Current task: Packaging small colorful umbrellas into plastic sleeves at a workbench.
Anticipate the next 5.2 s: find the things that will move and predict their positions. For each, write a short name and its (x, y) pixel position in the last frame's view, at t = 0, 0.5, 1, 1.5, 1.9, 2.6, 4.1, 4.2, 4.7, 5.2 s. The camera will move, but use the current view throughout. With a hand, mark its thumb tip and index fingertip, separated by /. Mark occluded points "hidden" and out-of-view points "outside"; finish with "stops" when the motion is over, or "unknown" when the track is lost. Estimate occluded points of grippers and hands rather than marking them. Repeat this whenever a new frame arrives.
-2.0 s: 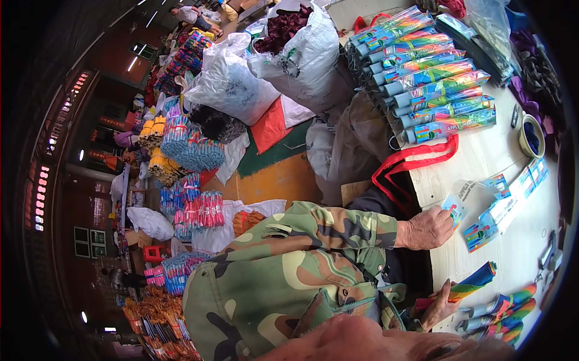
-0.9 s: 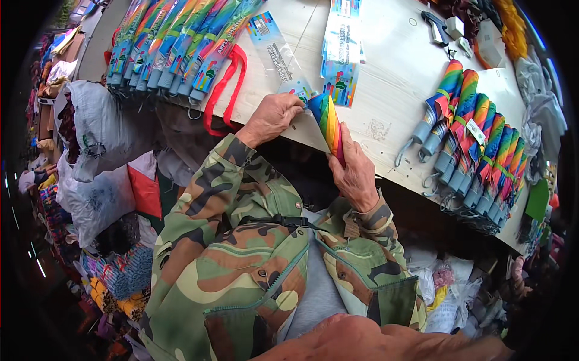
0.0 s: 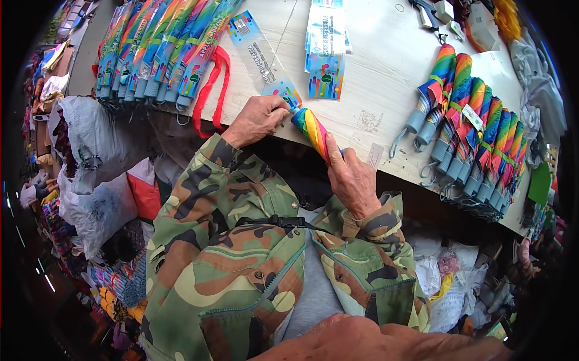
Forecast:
rainbow folding umbrella: (329, 152) (334, 151) (331, 153) (319, 155) (324, 171) (288, 149) (278, 143) (276, 128) (233, 133) (254, 81)
printed clear plastic sleeve: (262, 62) (262, 61) (262, 64) (260, 66) (278, 79) (250, 79) (236, 75) (249, 82) (206, 74) (252, 63)
left hand: (286, 111)/(287, 114) (286, 111)/(287, 115) (292, 108)/(284, 117) (284, 100)/(277, 94) (296, 120)/(315, 108) (275, 104)/(281, 108) (246, 101)/(273, 102) (267, 110)/(291, 114) (232, 79)/(248, 77) (301, 125)/(307, 116)
right hand: (332, 165)/(328, 135) (340, 158)/(322, 132) (335, 162)/(322, 137) (325, 164)/(318, 138) (315, 170)/(306, 153) (310, 163)/(316, 157) (285, 160)/(289, 144) (282, 147)/(289, 137) (282, 180)/(295, 145) (273, 155)/(309, 108)

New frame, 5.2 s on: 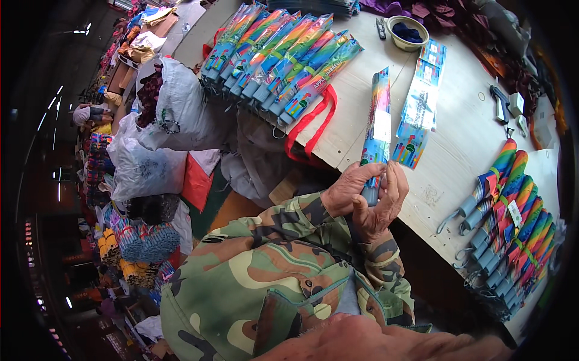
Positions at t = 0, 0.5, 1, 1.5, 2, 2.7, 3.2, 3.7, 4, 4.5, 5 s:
rainbow folding umbrella: (377, 135) (239, 40) (215, 44) (215, 44) (215, 44) (215, 44) (215, 44) (215, 44) (215, 44) hidden hidden
printed clear plastic sleeve: (379, 122) (242, 35) (218, 39) (218, 39) (218, 39) (218, 39) (218, 39) (218, 39) (218, 39) hidden hidden
rainbow folding umbrella: hidden hidden hidden hidden hidden (437, 153) (424, 180) (421, 200) (417, 175) (383, 218) (397, 201)
left hand: (381, 180)/(387, 174) (245, 65)/(229, 60) (254, 101)/(237, 90) (268, 127)/(251, 116) (288, 132)/(274, 118) (391, 209)/(396, 180) (374, 210)/(371, 199) (390, 229)/(389, 226) (386, 209)/(380, 188) (394, 224)/(414, 191) (410, 152)/(398, 152)
right hand: (353, 195)/(393, 168) (429, 213)/(443, 207) (489, 199)/(501, 200) (485, 188)/(498, 187) (483, 187)/(496, 185) (413, 171)/(411, 157) (484, 165)/(462, 136) (479, 170)/(466, 151) (439, 139)/(439, 134) (374, 220)/(373, 202) (384, 213)/(396, 203)

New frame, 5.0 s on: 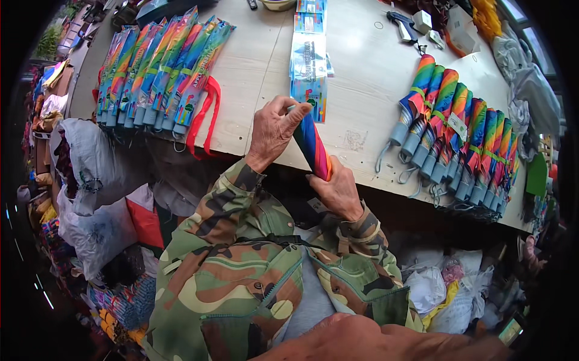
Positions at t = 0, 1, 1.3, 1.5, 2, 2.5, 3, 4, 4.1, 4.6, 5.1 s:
rainbow folding umbrella: (318, 161) (335, 168) (332, 169) (321, 169) (314, 168) (313, 173) (311, 173) (304, 181) (301, 182) (306, 173) (288, 166)
printed clear plastic sleeve: (309, 59) (282, 108) (267, 95) (254, 93) (248, 92) (246, 93) (247, 93) (258, 100) (256, 102) (270, 99) (262, 89)
left hand: (308, 108)/(298, 112) (270, 175)/(275, 162) (247, 146)/(247, 138) (260, 143)/(258, 140) (268, 140)/(270, 143) (269, 136)/(269, 141) (272, 136)/(266, 141) (276, 132)/(294, 125) (272, 137)/(293, 127) (279, 119)/(290, 107) (265, 116)/(273, 111)
right hand: (311, 177)/(320, 162) (323, 183)/(331, 167) (322, 185)/(331, 171) (311, 188)/(321, 167) (315, 188)/(322, 154) (322, 184)/(312, 160) (320, 189)/(313, 162) (304, 193)/(297, 183) (304, 193)/(295, 188) (314, 175)/(304, 178) (291, 176)/(288, 170)

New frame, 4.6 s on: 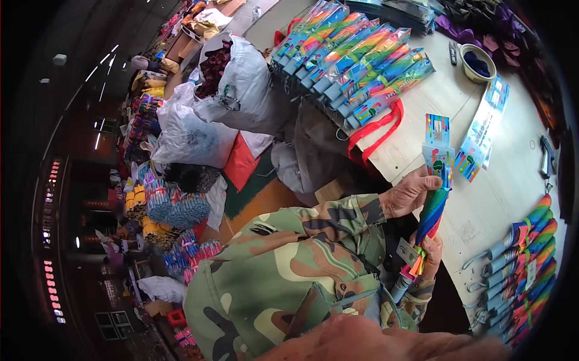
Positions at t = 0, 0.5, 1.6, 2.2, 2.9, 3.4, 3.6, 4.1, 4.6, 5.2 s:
rainbow folding umbrella: (425, 230) (417, 215) (413, 220) (406, 203) (405, 199) (411, 184) (409, 178) (441, 152) (348, 47) (307, 30)
printed clear plastic sleeve: (438, 153) (435, 140) (424, 136) (422, 138) (418, 143) (421, 138) (417, 131) (443, 139) (352, 39) (311, 25)
left hand: (441, 177)/(449, 171) (432, 165)/(436, 165) (436, 163)/(439, 168) (423, 179)/(423, 187) (419, 189)/(419, 180) (419, 172)/(424, 180) (420, 162)/(424, 169) (435, 199)/(440, 201) (346, 80)/(333, 81) (284, 39)/(263, 54)
right hand: (428, 236)/(418, 232) (414, 224)/(411, 217) (420, 221)/(409, 216) (406, 218)/(423, 207) (402, 213)/(414, 203) (409, 191)/(411, 189) (402, 199)/(416, 191) (420, 209)/(453, 192) (474, 229)/(490, 229) (507, 285)/(513, 297)

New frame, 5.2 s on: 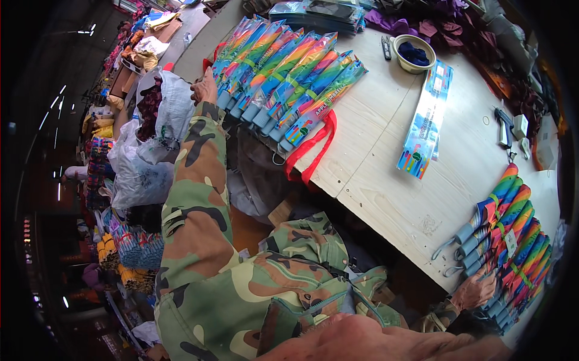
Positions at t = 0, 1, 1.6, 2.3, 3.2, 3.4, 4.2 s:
rainbow folding umbrella: hidden (501, 230) (472, 223) (410, 215) (410, 249) (410, 248) (410, 231)
printed clear plastic sleeve: (428, 119) (428, 119) (428, 119) (428, 119) (428, 119) (427, 116) (369, 142)
left hand: (205, 67)/(188, 87) (190, 90)/(188, 96) (352, 177)/(355, 161) (376, 238)/(377, 217) (393, 183)/(396, 171) (396, 164)/(405, 156) (356, 193)/(353, 191)
right hand: (486, 257)/(496, 265) (488, 257)/(502, 260) (444, 251)/(456, 240) (450, 190)/(449, 173) (425, 224)/(424, 220) (423, 227)/(419, 223) (399, 244)/(427, 222)

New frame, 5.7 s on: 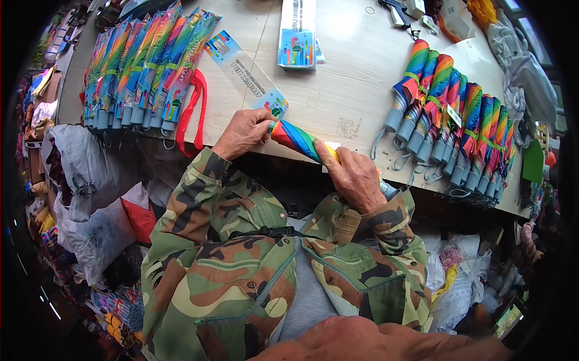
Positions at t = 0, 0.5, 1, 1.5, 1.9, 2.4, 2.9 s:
rainbow folding umbrella: (326, 155) (334, 154) (329, 155) (322, 160) (316, 165) (298, 166) (298, 175)
printed clear plastic sleeve: (247, 77) (248, 78) (239, 83) (236, 85) (233, 90) (251, 79) (263, 96)
left hand: (271, 121)/(275, 126) (274, 122)/(275, 129) (281, 111)/(272, 129) (274, 118)/(254, 127) (269, 129)/(271, 131) (263, 124)/(282, 123) (265, 148)/(293, 135)
right hand: (335, 164)/(319, 139) (341, 159)/(323, 136) (336, 161)/(319, 139) (331, 167)/(315, 145) (329, 175)/(314, 154) (304, 189)/(303, 155) (307, 188)/(292, 183)

